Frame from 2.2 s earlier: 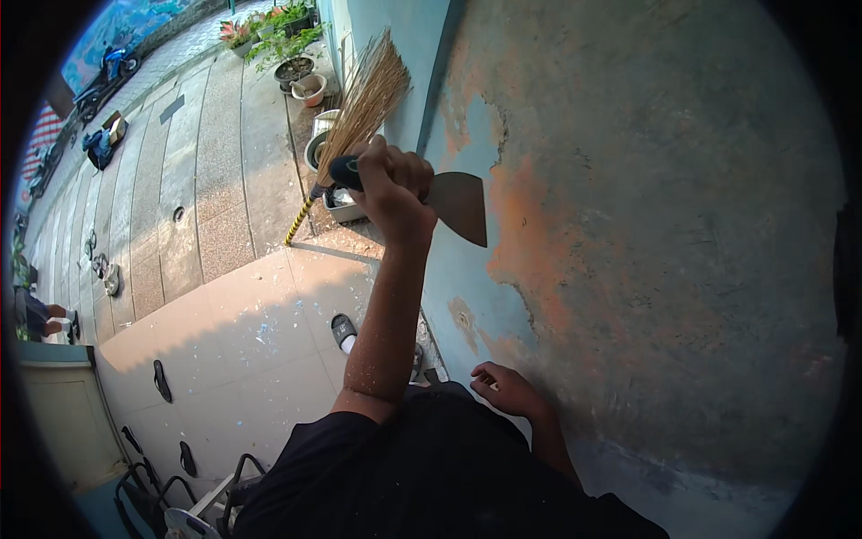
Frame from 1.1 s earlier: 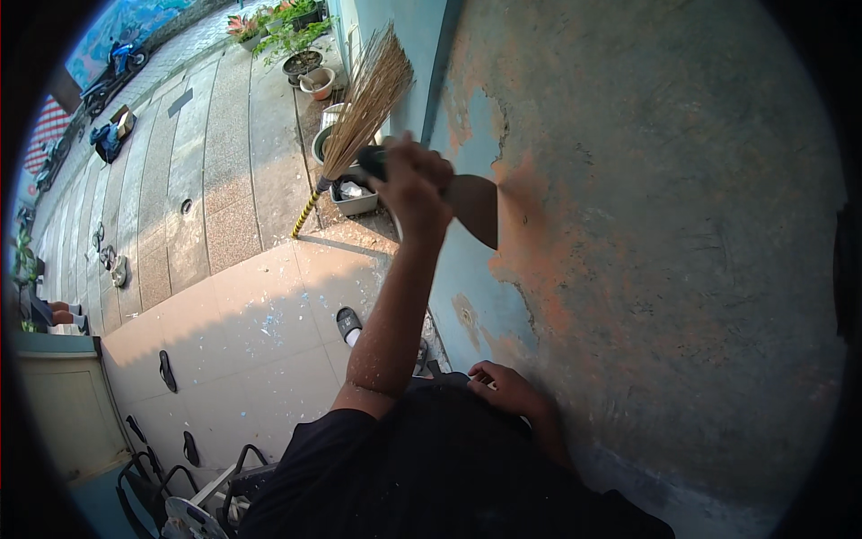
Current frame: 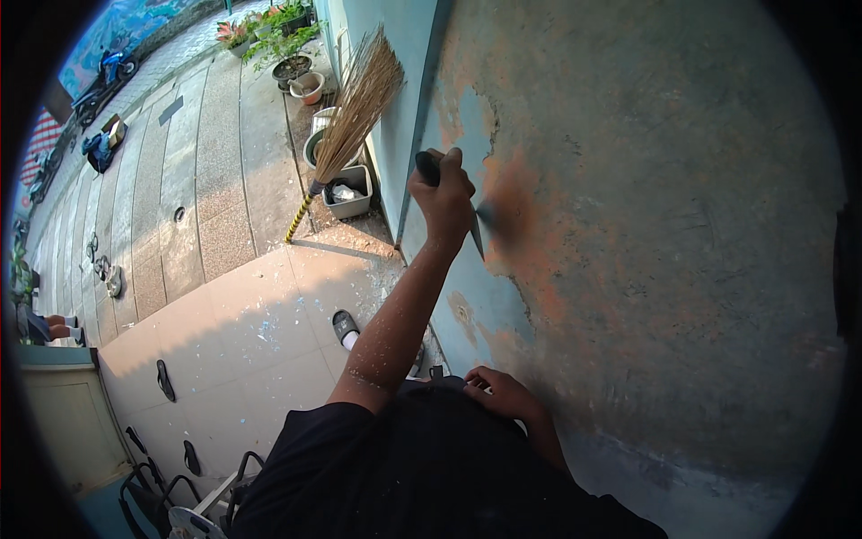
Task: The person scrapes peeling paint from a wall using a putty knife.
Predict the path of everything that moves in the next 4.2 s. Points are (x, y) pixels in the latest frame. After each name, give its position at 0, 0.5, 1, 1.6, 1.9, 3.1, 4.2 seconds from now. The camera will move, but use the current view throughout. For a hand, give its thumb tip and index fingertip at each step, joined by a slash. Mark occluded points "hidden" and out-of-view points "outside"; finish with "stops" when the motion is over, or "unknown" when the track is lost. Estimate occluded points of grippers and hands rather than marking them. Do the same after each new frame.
putty knife with black and green handle: (454, 201) (406, 182) (434, 185) (424, 181) (425, 185) (448, 260) (412, 213)
left hand: (441, 146)/(438, 167) (374, 131)/(378, 159) (401, 128)/(401, 160) (406, 127)/(403, 151) (405, 132)/(406, 157) (472, 251)/(453, 225) (327, 252)/(332, 235)
right hand: (469, 389)/(470, 381) (468, 386)/(470, 378) (467, 388)/(469, 380) (468, 389)/(470, 382) (469, 391)/(472, 383) (472, 365)/(484, 324) (362, 208)/(368, 198)

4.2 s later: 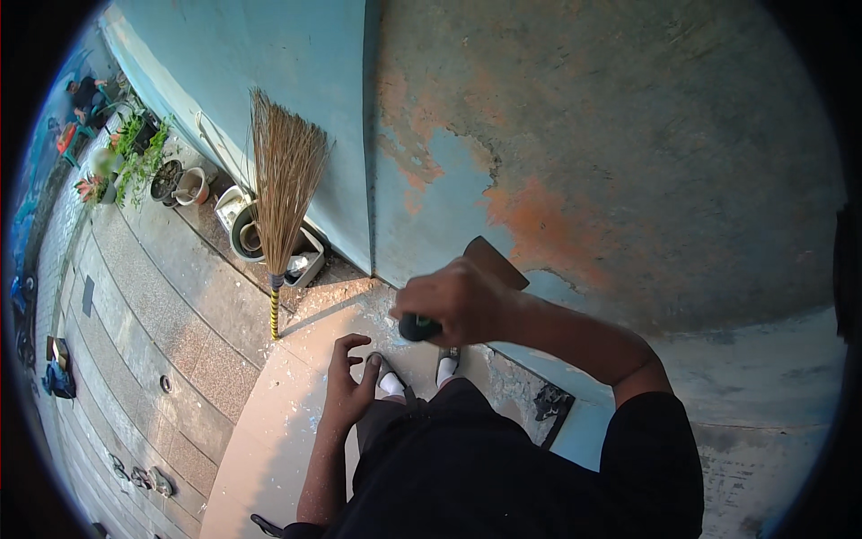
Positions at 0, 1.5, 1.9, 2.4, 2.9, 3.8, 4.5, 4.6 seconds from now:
putty knife with black and green handle: (462, 292) (462, 276) (467, 255) (457, 288) (446, 289) (452, 282) (443, 293) (457, 260)
right hand: (410, 317)/(412, 306) (418, 289)/(417, 276) (421, 283)/(426, 266) (417, 310)/(412, 297) (400, 315)/(402, 300) (406, 303)/(407, 290) (401, 311)/(405, 300) (404, 292)/(407, 280)

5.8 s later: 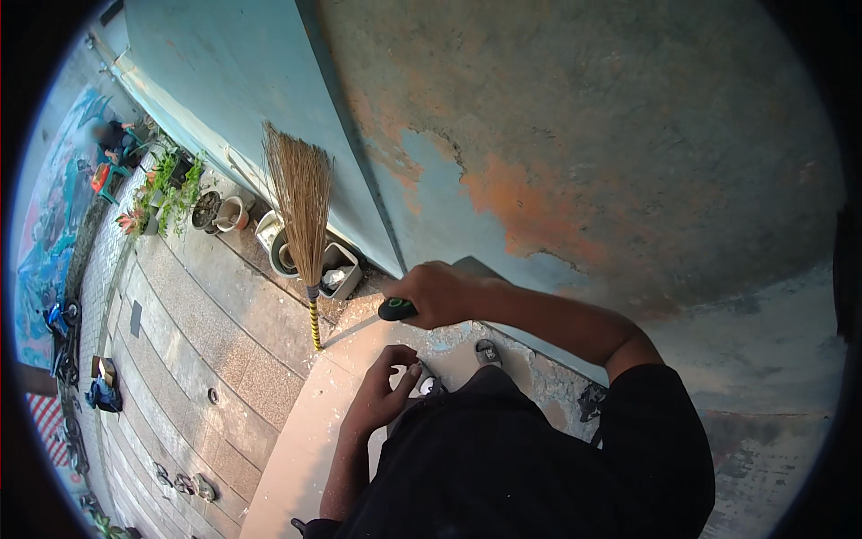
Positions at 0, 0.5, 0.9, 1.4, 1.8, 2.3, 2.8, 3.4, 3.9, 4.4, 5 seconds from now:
putty knife with black and green handle: (440, 291) (464, 306) (433, 299) (429, 243) (440, 232) (428, 249) (431, 245) (431, 242) (425, 243) (445, 237) (407, 241)
left hand: (419, 368)/(412, 352) (479, 305)/(469, 288) (393, 266)/(404, 283) (380, 210)/(398, 238) (394, 194)/(408, 220) (372, 228)/(393, 254) (371, 226)/(391, 248) (377, 218)/(391, 239) (375, 222)/(390, 244) (405, 207)/(418, 228) (349, 221)/(371, 245)
right hand: (403, 312)/(405, 300) (462, 334)/(460, 280) (544, 338)/(538, 307) (552, 355)/(539, 339) (549, 359)/(536, 343) (546, 358)/(533, 344) (543, 362)/(530, 348) (541, 356)/(530, 344) (540, 352)/(529, 341) (543, 343)/(532, 332) (539, 340)/(529, 330)

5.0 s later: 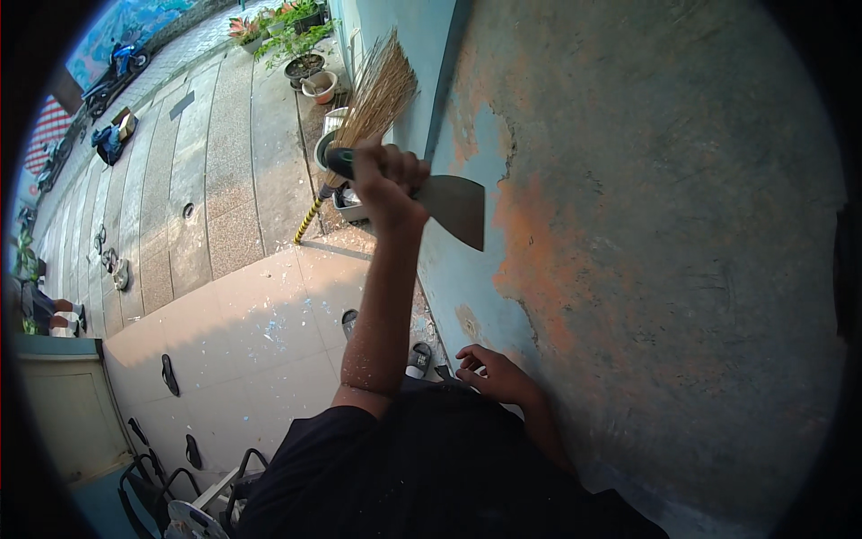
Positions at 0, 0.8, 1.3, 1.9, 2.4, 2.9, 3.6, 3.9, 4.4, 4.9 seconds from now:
putty knife with black and green handle: (412, 190) (443, 196) (422, 196) (430, 210) (452, 224) (416, 208) (427, 203) (428, 187) (414, 244) (331, 223)
left hand: (380, 135)/(381, 169) (421, 139)/(416, 167) (410, 142)/(407, 168) (410, 161)/(410, 182) (432, 169)/(433, 196) (397, 161)/(397, 184) (405, 151)/(403, 177) (419, 139)/(414, 165) (446, 218)/(430, 231) (352, 187)/(332, 201)
right hand: (459, 375)/(459, 360) (453, 381)/(453, 367) (458, 382)/(460, 369) (457, 382)/(460, 369) (458, 387)/(460, 374) (461, 382)/(463, 369) (450, 375)/(452, 361) (436, 368)/(441, 356) (434, 327)/(445, 301) (172, 411)/(151, 389)

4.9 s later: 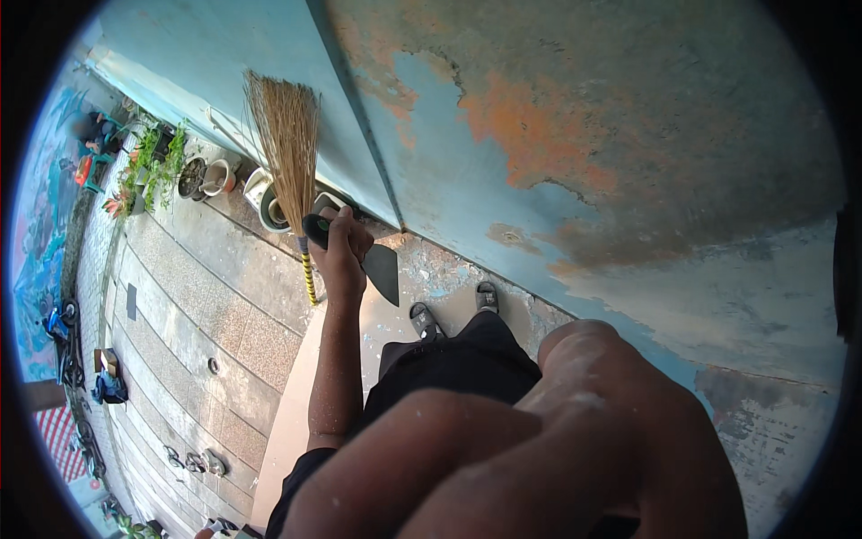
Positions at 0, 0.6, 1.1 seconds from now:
putty knife with black and green handle: (356, 252) (350, 247) (438, 253)
left hand: (345, 210)/(340, 235) (340, 203)/(334, 228) (457, 254)/(443, 231)
right hand: (441, 515)/(411, 523) outside (407, 260)/(423, 192)

